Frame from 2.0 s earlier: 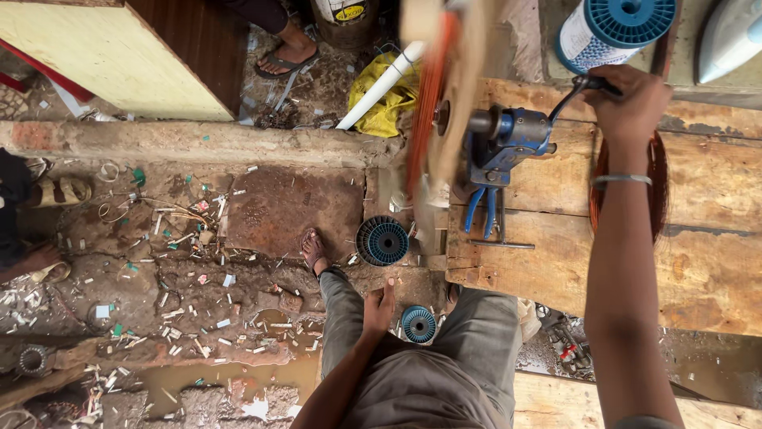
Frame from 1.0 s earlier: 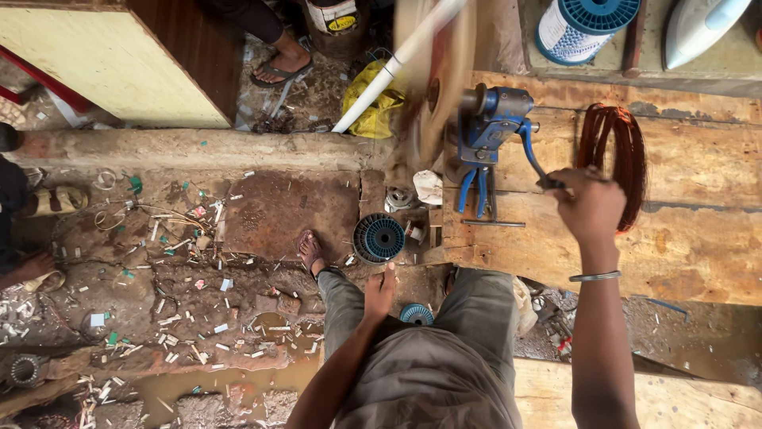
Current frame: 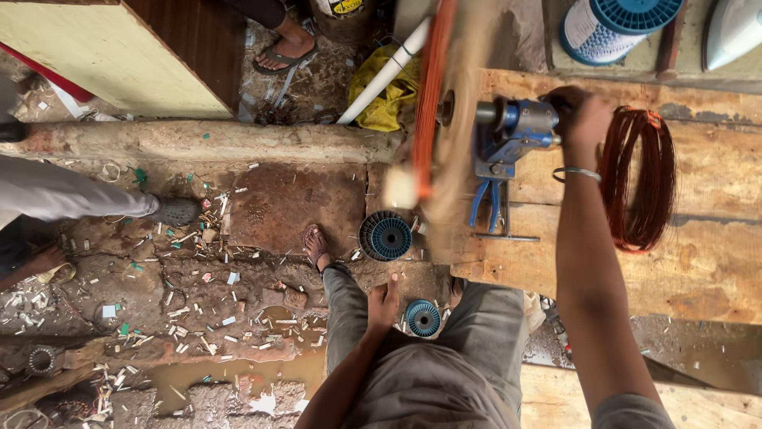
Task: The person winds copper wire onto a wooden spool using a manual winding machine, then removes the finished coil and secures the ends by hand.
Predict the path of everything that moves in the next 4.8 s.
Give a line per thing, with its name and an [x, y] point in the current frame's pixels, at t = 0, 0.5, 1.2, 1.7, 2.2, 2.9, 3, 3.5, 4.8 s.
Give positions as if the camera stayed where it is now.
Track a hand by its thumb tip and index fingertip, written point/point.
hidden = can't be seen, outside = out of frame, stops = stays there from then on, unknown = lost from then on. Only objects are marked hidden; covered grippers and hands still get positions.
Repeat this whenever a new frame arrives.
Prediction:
blue crank handle with black grip: [557, 113] [537, 187] [611, 101] [562, 97] [538, 176] [610, 135] [613, 120] [560, 114] [570, 266]
wooden spool wound with copper wire: [441, 105] [439, 104] [441, 107] [441, 118] [440, 103] [442, 109] [443, 106] [444, 120] [436, 125]
left hand: [394, 276]/[394, 302] [393, 276]/[396, 303] [398, 277]/[395, 303] [396, 278]/[396, 306] [399, 281]/[399, 307] [396, 285]/[395, 304] [398, 284]/[392, 301] [404, 277]/[405, 297] [401, 244]/[403, 275]
right hand: [555, 102]/[556, 94] [547, 196]/[542, 188] [633, 95]/[631, 80] [565, 96]/[564, 88] [543, 187]/[543, 178] [644, 128]/[637, 122] [640, 116]/[635, 104] [556, 105]/[556, 95] [529, 158]/[525, 157]

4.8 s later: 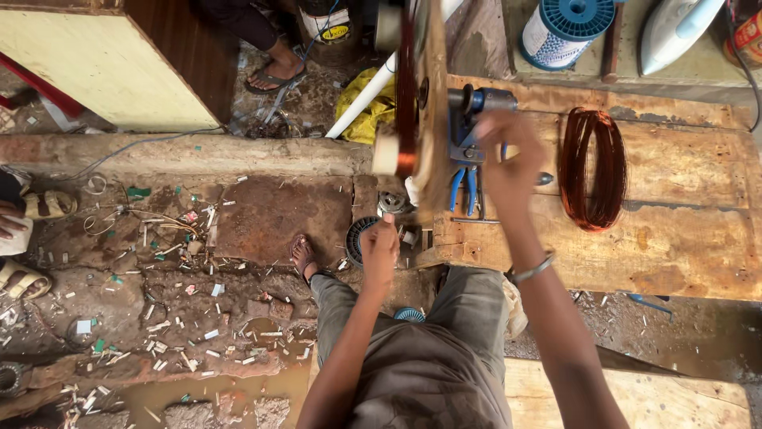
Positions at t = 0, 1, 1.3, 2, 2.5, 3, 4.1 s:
wooden spool wound with copper wire: [414, 98] [409, 108] [404, 104] [406, 100] [404, 106] [406, 112] [420, 104]
left hand: [387, 215]/[390, 247] [428, 104]/[429, 84] [411, 109]/[412, 80] [402, 114]/[402, 111] [398, 110]/[412, 101] [400, 107]/[410, 96] [349, 185]/[365, 189]
right hand: [490, 124]/[486, 121] [417, 120]/[418, 81] [431, 96]/[432, 79] [426, 107]/[442, 100] [435, 93]/[443, 100] [427, 96]/[443, 93] [470, 241]/[467, 247]

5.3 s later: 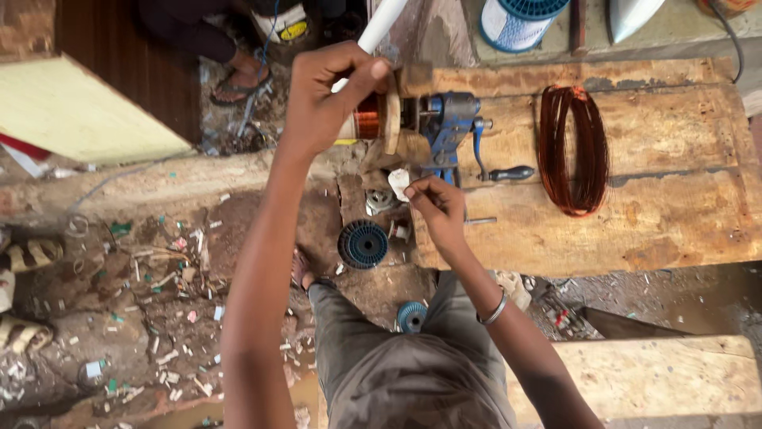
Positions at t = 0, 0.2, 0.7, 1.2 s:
wooden spool wound with copper wire: [376, 117] [378, 87] [377, 85] [378, 92]
left hand: [386, 65]/[382, 81] [390, 27]/[379, 48] [405, 4]/[362, 20] [403, 21]/[371, 36]
right hand: [407, 191]/[410, 195] [379, 166]/[378, 171] [357, 166]/[350, 171] [361, 172]/[350, 177]

